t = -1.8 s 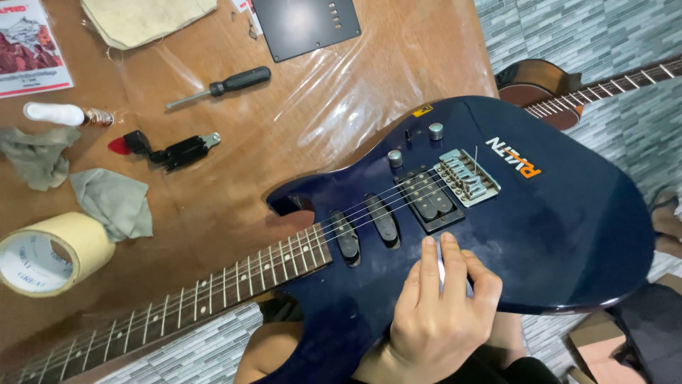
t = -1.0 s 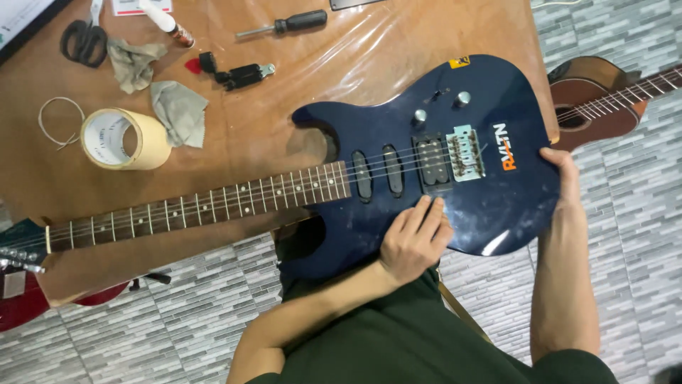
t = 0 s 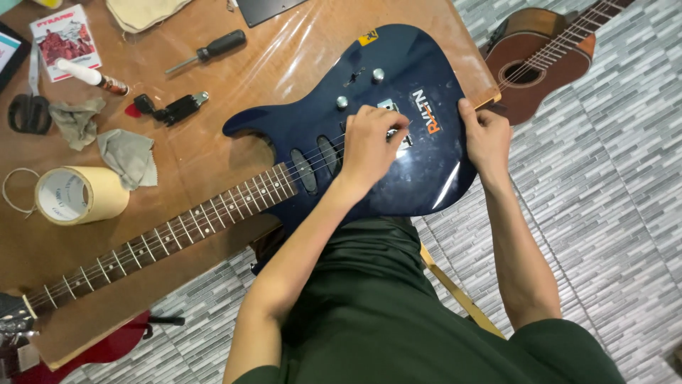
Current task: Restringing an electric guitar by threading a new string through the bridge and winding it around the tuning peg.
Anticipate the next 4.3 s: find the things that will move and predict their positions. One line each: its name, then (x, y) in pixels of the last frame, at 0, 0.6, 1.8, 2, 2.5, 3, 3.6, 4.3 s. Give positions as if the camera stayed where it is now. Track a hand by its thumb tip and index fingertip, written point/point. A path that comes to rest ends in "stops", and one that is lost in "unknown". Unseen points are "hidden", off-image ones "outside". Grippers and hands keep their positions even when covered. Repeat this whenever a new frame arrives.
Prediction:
dark blue electric guitar: (318, 164) (313, 162) (309, 152) stops
left hand: (405, 134)/(407, 126) (391, 130)/(390, 129) (377, 124)/(378, 140) (378, 129)/(379, 141) (378, 129)/(389, 131) (378, 129)/(395, 125) (390, 127)/(392, 133) (389, 148)/(384, 155)
right hand: (463, 103)/(464, 124) (388, 139)/(395, 129) (389, 138)/(399, 131) (386, 139)/(399, 133) (387, 140)/(400, 134) stops

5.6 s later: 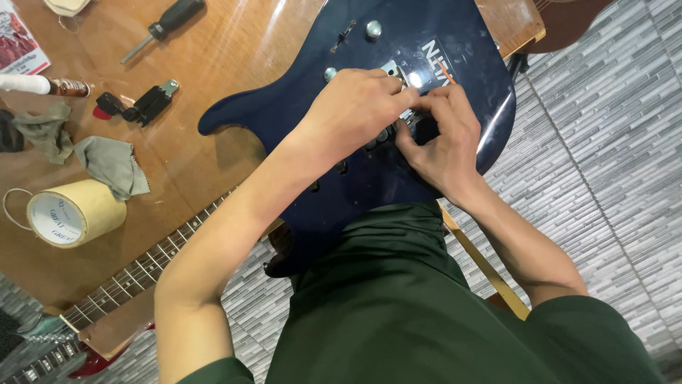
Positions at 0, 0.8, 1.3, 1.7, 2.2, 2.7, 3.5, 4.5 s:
thin metal guitar string: (417, 100) (407, 103) (408, 104) (410, 104) (422, 102) (409, 106) (413, 102) (400, 96)
left hand: (381, 104)/(399, 102) (397, 104)/(387, 109) (390, 103)/(389, 112) (397, 99)/(393, 106) (397, 101)/(413, 100) (389, 98)/(386, 116) (373, 106)/(377, 116) (392, 122)/(398, 100)
right hand: (401, 118)/(411, 102) (400, 118)/(413, 105) (402, 120)/(414, 105) (403, 122)/(415, 101) (402, 117)/(417, 101) (401, 115)/(411, 104) (394, 116)/(411, 102) (406, 102)/(394, 100)

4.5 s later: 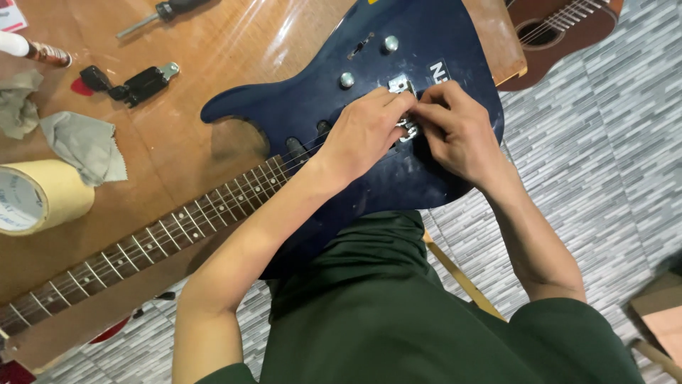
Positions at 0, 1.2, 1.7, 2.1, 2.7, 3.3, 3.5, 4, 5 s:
thin metal guitar string: (413, 107) (416, 117) (410, 121) (413, 117) (418, 130) (417, 132) (415, 127) (420, 131) (422, 130)
left hand: (401, 130)/(412, 110) (405, 134)/(406, 129) (404, 133)/(404, 123) (405, 131)/(410, 119) (407, 131)/(408, 130) (408, 128)/(403, 132) (408, 127)/(405, 132) (410, 130)/(406, 128) (407, 133)/(403, 138)
right hand: (419, 112)/(409, 109) (423, 126)/(421, 113) (422, 118)/(410, 124) (426, 134)/(426, 120) (427, 140)/(429, 143) (423, 133)/(429, 132) (424, 135)/(430, 131) (430, 139)/(433, 134) (437, 131)/(435, 131)

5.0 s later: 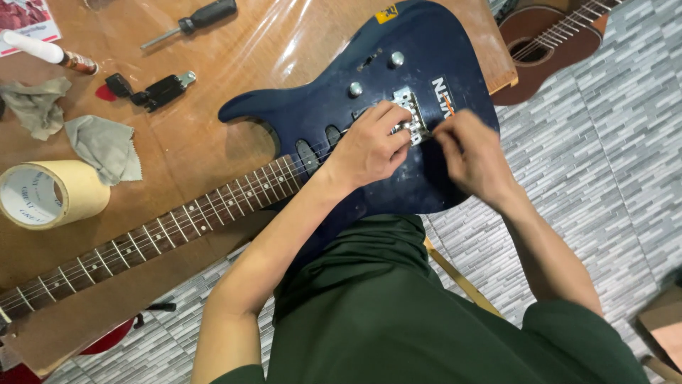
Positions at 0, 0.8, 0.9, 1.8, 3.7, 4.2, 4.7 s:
dark blue electric guitar: (322, 150) (329, 157) (330, 156) (323, 158) (264, 146) (212, 121) (222, 119)
thin metal guitar string: (420, 132) (307, 118) (234, 155) (199, 218) hidden hidden hidden
left hand: (406, 135)/(403, 140) (223, 99)/(238, 104) (73, 161)/(86, 156) outside/(2, 307) (211, 184)/(209, 174) (193, 177)/(197, 176) (187, 179)/(187, 177)
right hand: (434, 134)/(432, 134) (484, 98)/(479, 119) (482, 97)/(482, 127) (407, 127)/(398, 126) (508, 79)/(465, 34) unknown

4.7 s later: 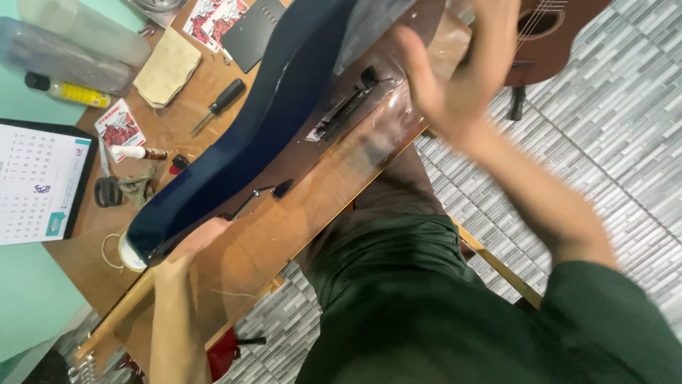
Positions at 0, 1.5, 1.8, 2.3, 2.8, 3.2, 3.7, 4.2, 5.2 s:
dark blue electric guitar: (240, 171) (237, 171) (244, 175) (327, 188) (319, 184) (330, 177) (334, 164) (326, 147) (221, 310)
thin metal guitar string: hidden hidden hidden (310, 147) (280, 212) (208, 262) (273, 222) (244, 249) (176, 314)
left hand: (220, 222)/(223, 220) (231, 222)/(219, 219) (239, 227)/(223, 226) (255, 250)/(257, 240) (274, 259)/(242, 230) (125, 310)/(135, 312) (252, 279)/(219, 257) (236, 248)/(228, 241) outside

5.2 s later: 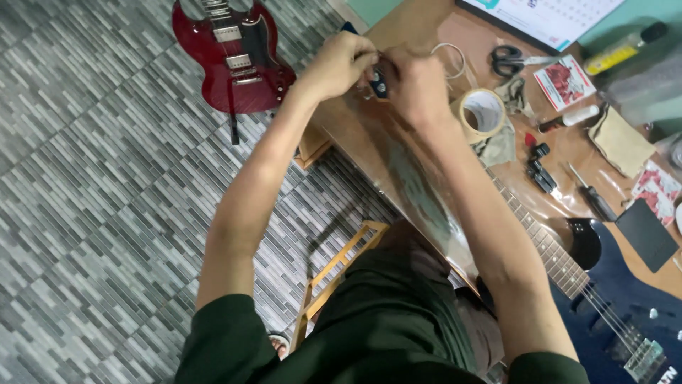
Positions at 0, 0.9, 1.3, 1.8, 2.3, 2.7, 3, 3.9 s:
dark blue electric guitar: (591, 299) (581, 289) (581, 289) (586, 291) (578, 284) (583, 287) (597, 297) (612, 311)
thin metal guitar string: (501, 192) (485, 185) (485, 185) (494, 189) (499, 195) (500, 193) (506, 200) (507, 212)
left hand: (378, 57)/(377, 71) (368, 70)/(368, 69) (368, 70)/(369, 69) (369, 75)/(371, 70) (359, 73)/(357, 74) (357, 73)/(355, 74) (356, 96)/(358, 78) (354, 98)/(353, 93)
right hand: (387, 63)/(384, 62) (397, 77)/(403, 83) (394, 77)/(400, 85) (386, 75)/(389, 82) (427, 113)/(421, 108) (409, 129)/(419, 106) (417, 134)/(421, 111) (412, 140)/(415, 124)

